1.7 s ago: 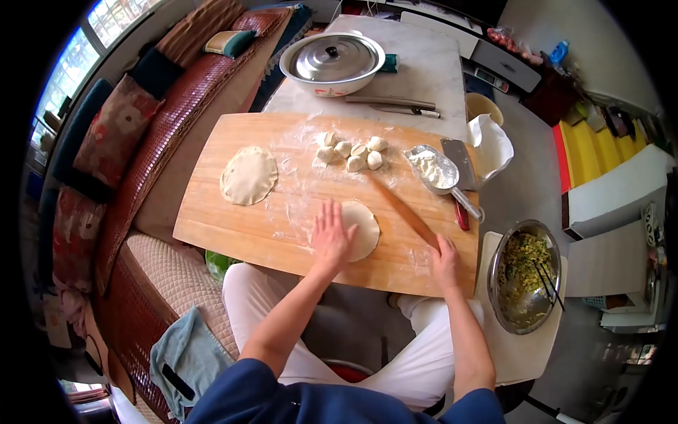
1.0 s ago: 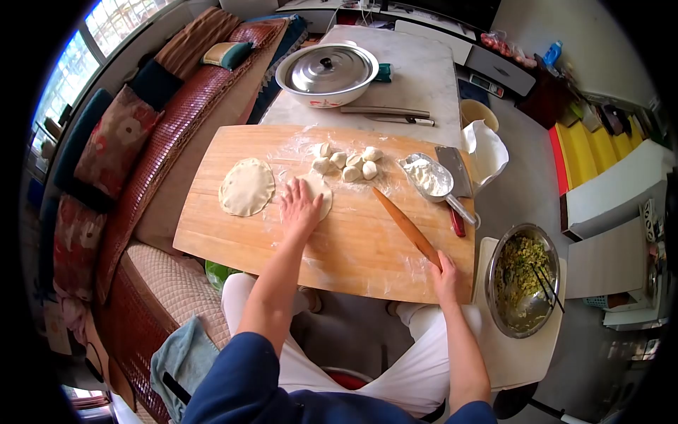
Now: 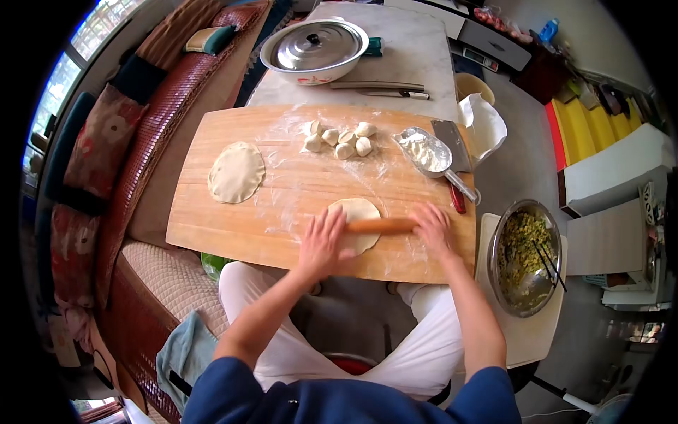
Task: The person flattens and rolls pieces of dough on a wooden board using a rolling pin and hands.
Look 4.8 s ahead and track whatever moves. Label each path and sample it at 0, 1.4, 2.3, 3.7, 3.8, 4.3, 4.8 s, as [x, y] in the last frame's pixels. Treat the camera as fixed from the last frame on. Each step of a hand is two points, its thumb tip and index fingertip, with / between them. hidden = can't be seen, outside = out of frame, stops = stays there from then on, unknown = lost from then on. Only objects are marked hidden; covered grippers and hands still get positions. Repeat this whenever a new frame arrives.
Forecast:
wooden rolling pin: [378, 226] [392, 217] [360, 215] [381, 232] [379, 228] [405, 174] [373, 230]
left hand: [353, 254]/[342, 214] [344, 248]/[351, 212] [337, 226]/[325, 191] [352, 270]/[347, 228] [353, 263]/[343, 219] [373, 225]/[363, 192] [343, 260]/[335, 221]
right hand: [413, 229]/[410, 216] [427, 239]/[430, 224] [396, 218]/[392, 200] [418, 232]/[415, 217] [417, 231]/[415, 213] [426, 207]/[432, 194] [409, 231]/[406, 218]

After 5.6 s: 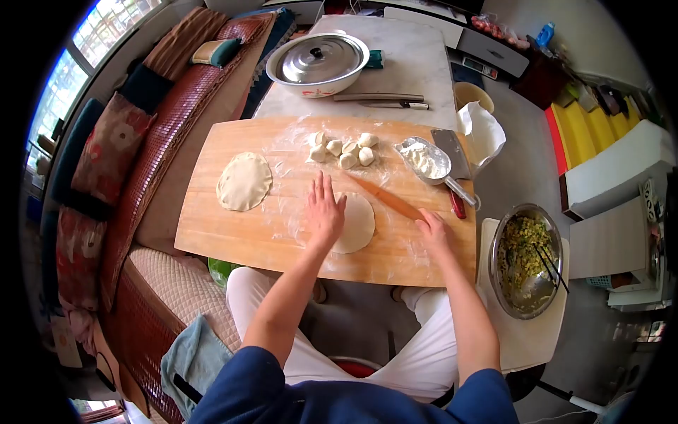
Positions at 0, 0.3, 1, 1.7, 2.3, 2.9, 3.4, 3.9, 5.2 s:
wooden rolling pin: [391, 200] [404, 212] [380, 243] [393, 237] [380, 234] [401, 202] [379, 218] [385, 247] [402, 206]
flat round dough wrapper: [346, 223] [352, 229] [347, 223] [348, 234] [345, 230] [358, 227] [352, 232] [352, 232] [359, 229]
left hand: [348, 197]/[326, 175] [365, 243]/[369, 208] [352, 281]/[347, 240] [345, 255]/[347, 219] [353, 268]/[342, 229] [378, 245]/[376, 210] [353, 236]/[340, 201] [355, 260]/[341, 224] [366, 225]/[350, 197]
right hand: [416, 221]/[421, 208] [430, 236]/[434, 223] [414, 246]/[411, 233] [426, 253]/[430, 237] [414, 238]/[411, 221] [429, 227]/[434, 214] [413, 219]/[412, 205] [421, 254]/[418, 239] [431, 232]/[435, 221]

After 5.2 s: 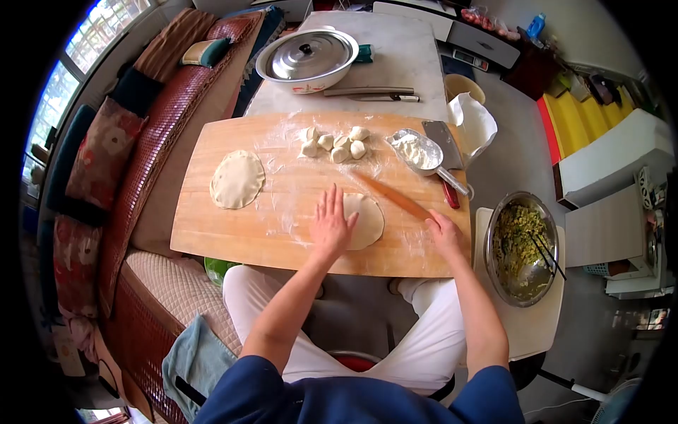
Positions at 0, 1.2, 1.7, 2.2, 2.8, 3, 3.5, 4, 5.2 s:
wooden rolling pin: [395, 197] [382, 219] [396, 240] [441, 205] [436, 205] [443, 199] [426, 196] [365, 222] [402, 213]
flat round dough wrapper: [353, 222] [355, 208] [370, 230] [374, 229] [371, 212] [372, 212] [371, 219] [353, 222] [357, 223]
left hand: [360, 218]/[342, 191] [362, 226]/[351, 198] [361, 218]/[369, 213] [382, 229]/[381, 205] [388, 216]/[386, 191] [394, 223]/[392, 197] [397, 239]/[393, 206] [337, 235]/[325, 207] [338, 209]/[329, 195]
right hand: [425, 222]/[428, 211] [411, 231]/[406, 212] [430, 250]/[424, 237] [463, 240]/[467, 237] [456, 243]/[462, 239] [456, 244]/[461, 240] [439, 240]/[448, 233] [395, 223]/[395, 208] [437, 235]/[437, 220]

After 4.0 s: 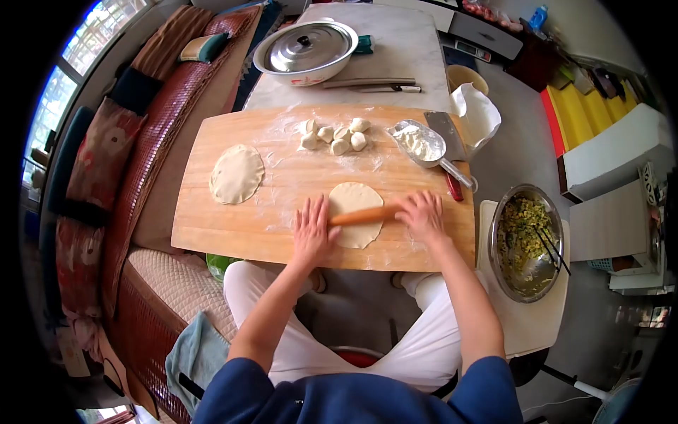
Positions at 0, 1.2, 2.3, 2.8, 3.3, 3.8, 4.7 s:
wooden rolling pin: [367, 215] [404, 206] [421, 176] [420, 176] [418, 177] [374, 204] [368, 195]
flat round dough wrapper: [354, 215] [359, 217] [380, 196] [341, 202] [351, 212] [345, 222] [345, 222]
left hand: [338, 229]/[325, 200] [338, 203]/[330, 189] [401, 207]/[402, 203] [322, 185]/[320, 181] [371, 223]/[371, 192] [341, 228]/[336, 200] [339, 198]/[325, 170]
right hand: [397, 217]/[397, 201] [440, 228]/[441, 213] [434, 215]/[443, 206] [434, 216]/[443, 207] [433, 216]/[441, 206] [407, 223]/[405, 207] [398, 205]/[401, 188]

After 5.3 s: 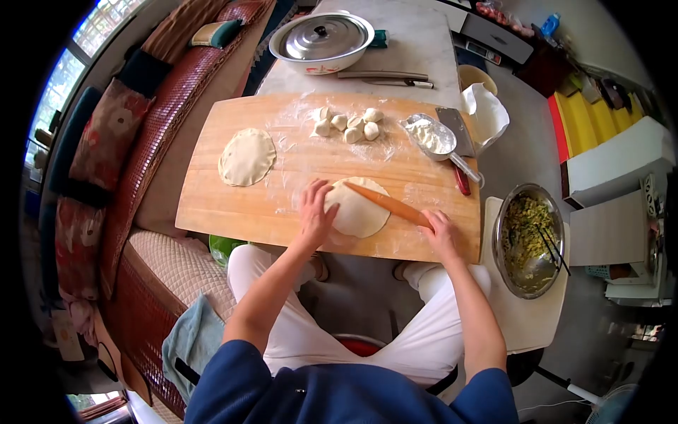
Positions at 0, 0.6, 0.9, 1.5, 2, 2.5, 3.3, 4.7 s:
wooden rolling pin: [392, 205] [363, 244] [380, 225] [418, 206] [371, 200] [386, 233] [370, 188] [411, 194]
left hand: [341, 206]/[331, 179] [327, 264]/[325, 233] [349, 230]/[347, 202] [373, 233]/[379, 202] [348, 211]/[334, 178] [358, 249]/[348, 213] [347, 201]/[333, 168] [359, 237]/[367, 200]
right hand: [420, 228]/[424, 212] [396, 258]/[390, 241] [409, 245]/[407, 228] [437, 241]/[443, 225] [405, 201]/[403, 184] [423, 240]/[422, 225] [404, 189]/[402, 176] [444, 220]/[447, 205]

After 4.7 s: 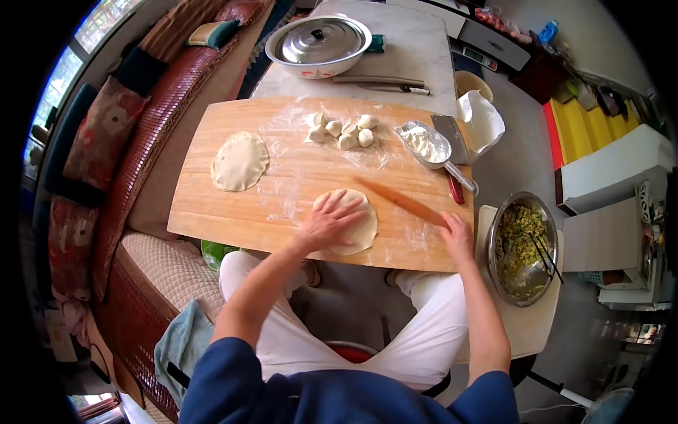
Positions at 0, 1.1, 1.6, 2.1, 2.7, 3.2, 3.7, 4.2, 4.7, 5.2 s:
wooden rolling pin: [405, 202] [404, 203] [352, 212] [371, 245] [374, 227] [376, 221] [412, 198] [360, 198] [364, 183] [393, 171]
flat round dough wrapper: [345, 222] [339, 216] [342, 215] [342, 215] [342, 215] [342, 215] [347, 215] [338, 211] stops
left hand: [351, 245]/[360, 208] [349, 219]/[335, 194] [327, 226]/[313, 197] [343, 269]/[335, 234] [322, 230]/[317, 207] [353, 251]/[342, 213] [360, 236]/[356, 202] [336, 214]/[322, 182] [338, 182]/[321, 157] [358, 227]/[360, 197]
right hand: [438, 229]/[441, 214] [438, 230]/[441, 216] [391, 210]/[386, 196] [408, 248]/[402, 234] [412, 242]/[413, 226] [409, 220]/[404, 207] [444, 230]/[446, 216] [400, 196]/[397, 182] [395, 187]/[396, 166] [420, 198]/[424, 191]

